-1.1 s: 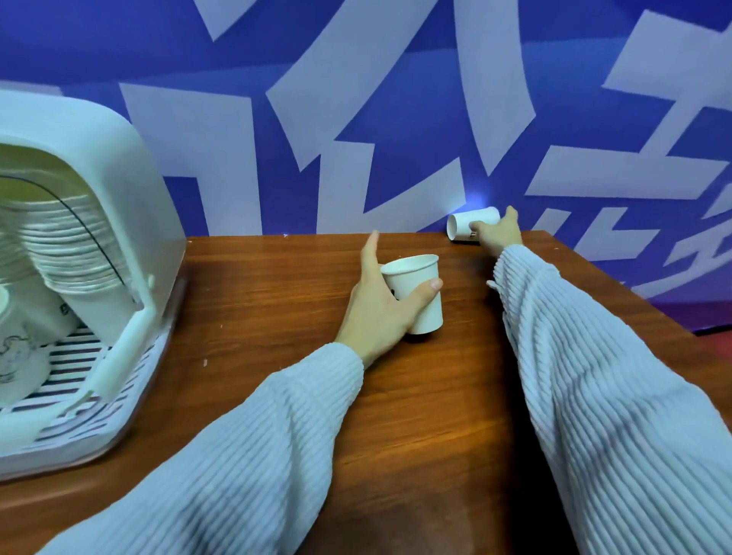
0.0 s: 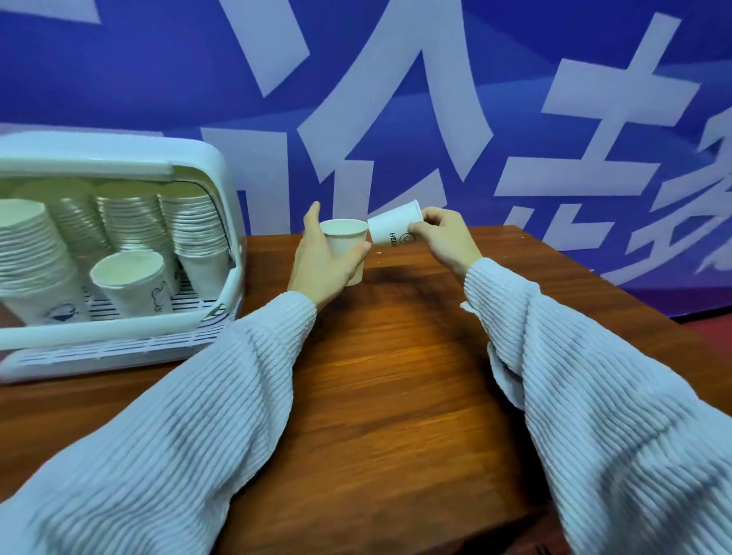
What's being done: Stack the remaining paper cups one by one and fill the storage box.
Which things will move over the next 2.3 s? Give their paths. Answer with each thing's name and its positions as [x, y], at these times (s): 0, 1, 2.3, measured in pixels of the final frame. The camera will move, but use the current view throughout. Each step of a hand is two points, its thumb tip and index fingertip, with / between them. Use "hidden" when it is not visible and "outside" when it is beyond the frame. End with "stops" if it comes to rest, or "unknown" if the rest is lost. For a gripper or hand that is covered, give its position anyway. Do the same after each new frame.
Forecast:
white paper cup: [345, 248] outside [128, 275]
white paper cup: [396, 224] [97, 248] hidden
left hand: [367, 245]/[316, 202] outside [174, 283]/[136, 241]
right hand: [413, 227]/[410, 231] [125, 247]/[92, 235] [187, 224]/[171, 211]

